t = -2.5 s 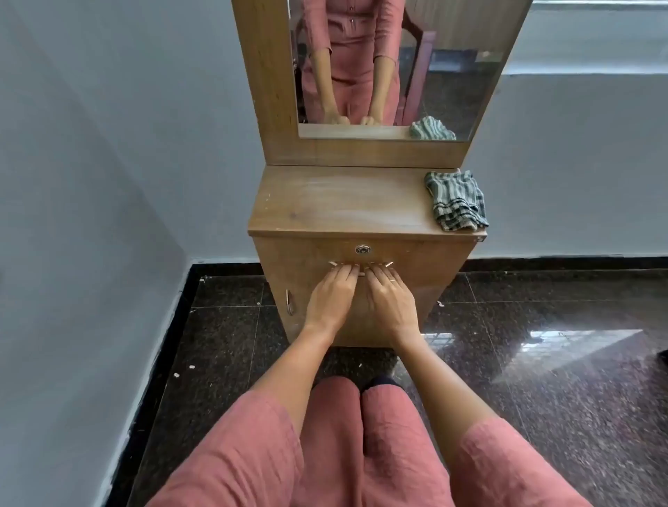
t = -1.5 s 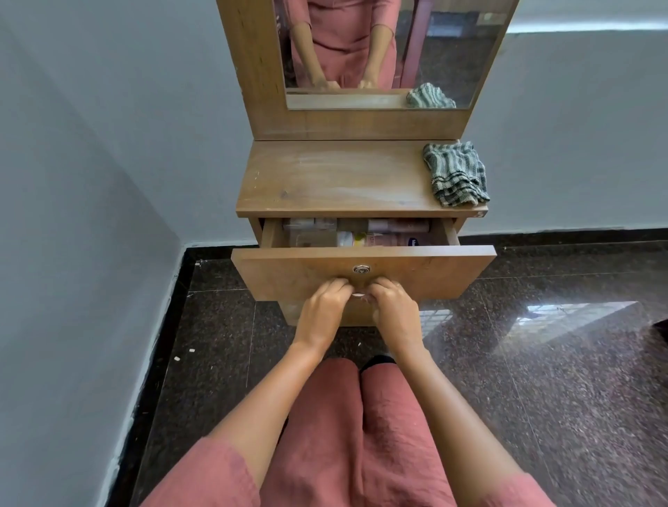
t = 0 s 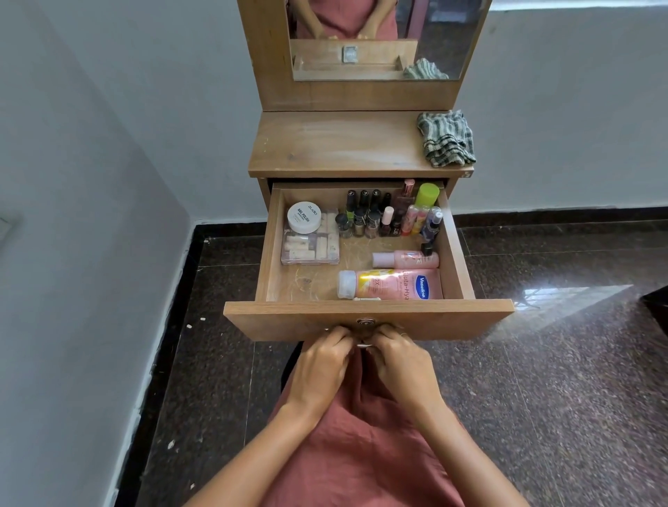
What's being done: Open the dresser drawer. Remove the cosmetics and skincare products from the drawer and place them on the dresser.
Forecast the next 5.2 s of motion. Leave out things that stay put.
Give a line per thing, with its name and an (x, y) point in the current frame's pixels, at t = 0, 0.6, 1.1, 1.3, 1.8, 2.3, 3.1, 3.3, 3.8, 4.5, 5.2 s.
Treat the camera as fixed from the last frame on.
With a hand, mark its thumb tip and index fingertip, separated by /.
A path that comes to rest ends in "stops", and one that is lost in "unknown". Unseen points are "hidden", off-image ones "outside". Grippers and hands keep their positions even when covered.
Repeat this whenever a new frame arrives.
pink Vaseline lotion tube: (388, 284) (388, 284) (388, 284) (388, 284) (388, 282) (378, 257) (352, 118) (355, 110) (363, 109) stops
pink bottle with white cap: (405, 259) (405, 259) (405, 259) (405, 259) (394, 260) (390, 225) (379, 79) (385, 78) (376, 93) (380, 89) (387, 88)
left hand: (351, 355)/(357, 344) (375, 306)/(384, 293) (362, 275)/(360, 251) (358, 287)/(353, 262) (355, 301)/(350, 278) (346, 256)/(344, 246) (323, 109)/(310, 112) (329, 106)/(318, 112) (335, 97)/(321, 98) (332, 115)/(338, 105) (344, 223)/(344, 212)
right hand: (369, 370)/(368, 359) (391, 302)/(383, 296) (415, 252)/(408, 249) (402, 257)/(392, 242) (389, 264)/(387, 256) (384, 233)/(380, 213) (377, 86)/(372, 72) (387, 80)/(379, 72) (379, 99)/(370, 83) (384, 106)/(380, 90) (364, 213)/(354, 203)

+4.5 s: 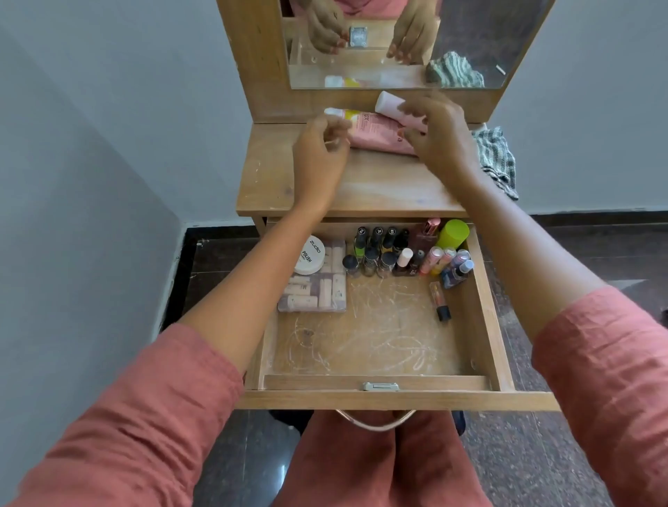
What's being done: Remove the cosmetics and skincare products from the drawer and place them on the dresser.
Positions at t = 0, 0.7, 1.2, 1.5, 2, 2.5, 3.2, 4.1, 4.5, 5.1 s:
pink bottle with white cap: (405, 112) (419, 122) stops
silver nail polish with black cap: (351, 266) (350, 263) (351, 250) (345, 195) (333, 147) (330, 145) stops
gold nail polish with black cap: (369, 262) (368, 262) (370, 253) (373, 192) (351, 141) (351, 143) (359, 157) stops
rose glitter nail polish with black cap: (386, 264) (386, 264) (386, 264) (386, 264) (386, 264) (386, 264) (388, 262) (393, 222) (387, 155) (376, 146)
dark nail polish with white cap: (403, 261) (403, 261) (403, 261) (403, 261) (403, 261) (403, 261) (403, 265) (415, 235) (409, 166) (396, 150)
left hand: (340, 142)/(348, 128) (353, 268)/(353, 252) (354, 249)/(352, 219) (349, 192)/(344, 166) (333, 142)/(335, 120) (329, 140)/(330, 107) (386, 268)/(388, 247) (402, 217)/(403, 199) (397, 149)/(399, 131) (381, 134)/(384, 117)
right hand: (406, 128)/(402, 105) (377, 258)/(366, 242) (370, 251)/(362, 228) (373, 185)/(374, 159) (358, 131)/(348, 121) (363, 138)/(355, 106) (408, 259)/(398, 244) (419, 212)/(412, 192) (420, 141)/(409, 124) (404, 126)/(393, 112)

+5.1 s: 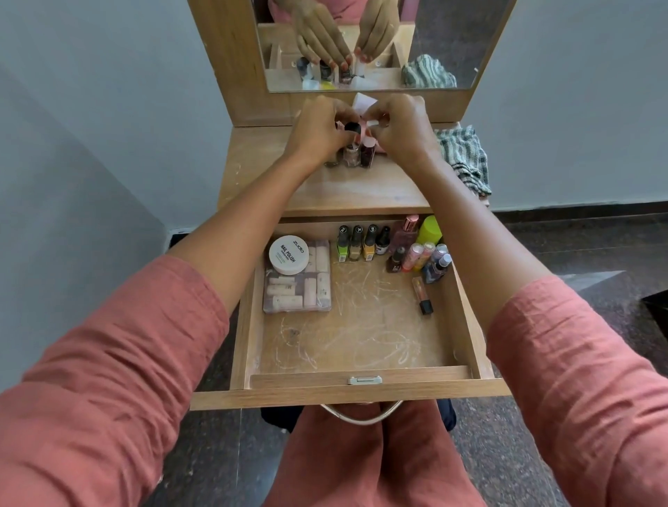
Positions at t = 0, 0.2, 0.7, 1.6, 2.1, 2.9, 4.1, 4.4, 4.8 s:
dark red nail polish with black cap: (396, 259) (396, 259) (396, 259) (398, 250) (397, 152) (385, 151) stops
pink lip balm with red base: (411, 257) (411, 257) (411, 257) (415, 253) (418, 158) (406, 148) (416, 146) stops
peach lip gloss with black cap: (422, 296) (422, 296) (422, 296) (422, 296) (422, 296) (422, 296) (430, 299) (430, 297) (424, 261)
left hand: (357, 134)/(360, 117) (357, 135)/(363, 114) (389, 185)/(390, 163) (398, 243)/(400, 234) (404, 133)/(405, 124) (390, 129)/(391, 119) (435, 295)/(436, 290) (428, 300)/(428, 295) (426, 259)/(428, 245)
right hand: (379, 126)/(368, 112) (378, 130)/(369, 111) (417, 179)/(410, 166) (417, 248)/(407, 238) (430, 138)/(419, 125) (417, 132)/(408, 117) (446, 263)/(434, 252) (447, 266)/(437, 255) (454, 249)/(448, 237)

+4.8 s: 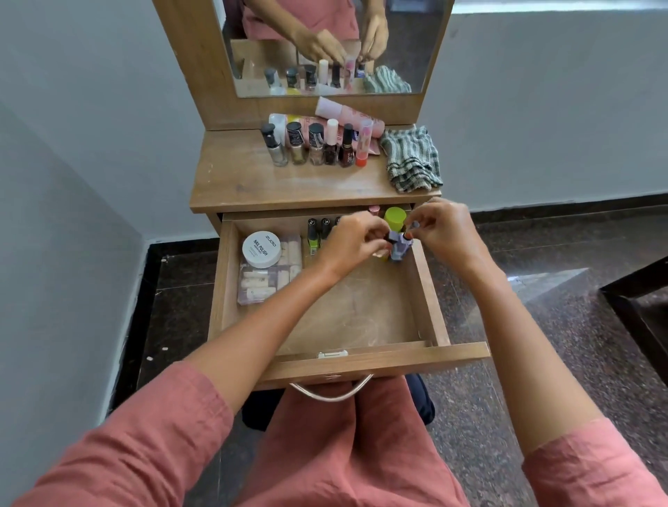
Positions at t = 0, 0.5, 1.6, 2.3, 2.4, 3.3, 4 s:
peach lip gloss with black cap: (383, 245) (360, 163) stops
small blue spray bottle: (402, 244) (383, 163) (377, 145) stops
lip balm with yellow base: (386, 245) (386, 245) (386, 245) (385, 245) (385, 246) (329, 163) (331, 157)
lip balm with blue base: (398, 244) (398, 244) (398, 244) (395, 248) (395, 248) (341, 157) (339, 152)
left hand: (385, 243)/(387, 231) (364, 155)/(360, 150) (365, 200)/(363, 188) (391, 247)/(390, 237) (391, 248)/(391, 238) (332, 146)/(329, 147) (332, 142)/(329, 133)
right hand: (410, 233)/(405, 223) (395, 144)/(390, 133) (411, 186)/(403, 175) (404, 242)/(407, 223) (403, 243)/(406, 227) (356, 138)/(344, 131) (358, 139)/(349, 120)

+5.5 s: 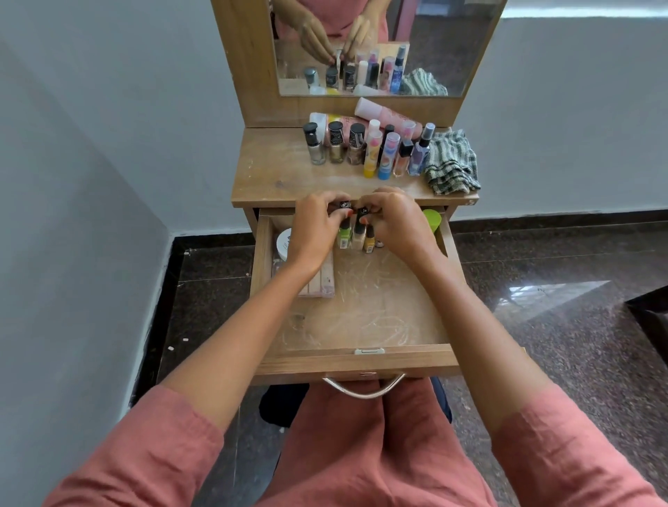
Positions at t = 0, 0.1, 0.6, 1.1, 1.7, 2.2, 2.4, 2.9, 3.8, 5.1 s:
green nail polish with black cap: (344, 227) (343, 217) (338, 158) stops
beige nail polish with black cap: (359, 228) (360, 217) (354, 158) stops
orange nail polish with black cap: (369, 239) (369, 239) (369, 239) (369, 239) (369, 239) (371, 234) (371, 234) (351, 214) (307, 154) (311, 147)
black nail polish with white label: (382, 234) (382, 234) (382, 234) (382, 234) (382, 234) (381, 234) (380, 235) (367, 216) (324, 163) (320, 162)
left hand: (347, 207)/(348, 193) (345, 195)/(347, 181) (339, 134)/(342, 122) (338, 134)/(342, 117) (358, 225)/(364, 211) (372, 228)/(375, 215) (371, 227)/(374, 217) (354, 196)/(353, 178) (308, 136)/(309, 121) (392, 236)/(393, 216)
right hand: (369, 216)/(356, 201) (373, 200)/(359, 185) (365, 136)/(349, 124) (371, 136)/(356, 117) (395, 216)/(383, 212) (392, 224)/(389, 224) (392, 224)/(387, 223) (381, 198)/(364, 193) (327, 133)/(317, 127) (421, 235)/(434, 213)

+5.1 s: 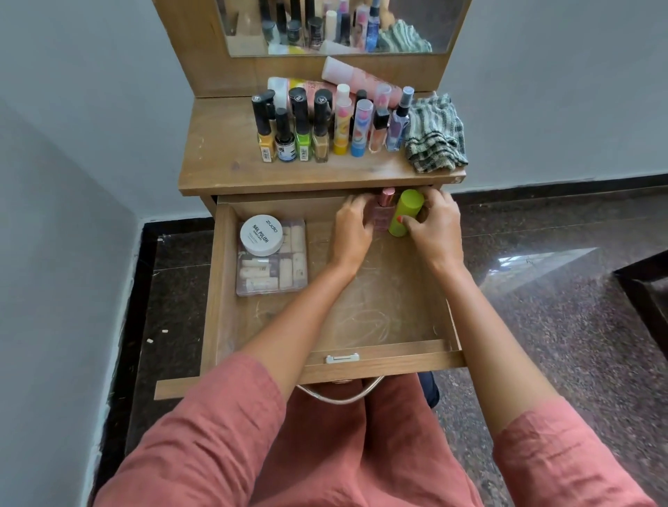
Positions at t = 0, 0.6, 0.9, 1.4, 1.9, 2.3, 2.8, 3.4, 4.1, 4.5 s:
pink perfume bottle: (382, 210) (379, 221) (356, 207) (297, 142) (302, 139) stops
lime green bottle: (406, 213) (403, 221) (386, 207) (355, 138) (344, 139) stops
left hand: (370, 221)/(371, 198) (377, 227)/(376, 212) (356, 210)/(352, 185) (303, 147)/(292, 117) (299, 144)/(286, 111) (285, 148)/(273, 111) (277, 268)/(282, 246) (275, 277)/(281, 261) (283, 267)/(261, 247) (281, 247)/(255, 247)
right hand: (402, 218)/(417, 193) (401, 226)/(404, 201) (379, 214)/(387, 175) (343, 137)/(358, 92) (333, 132)/(350, 89) (348, 147)/(363, 99) (326, 264)/(326, 255) (289, 310)/(299, 275) (311, 287)/(315, 261) (304, 253)/(314, 252)

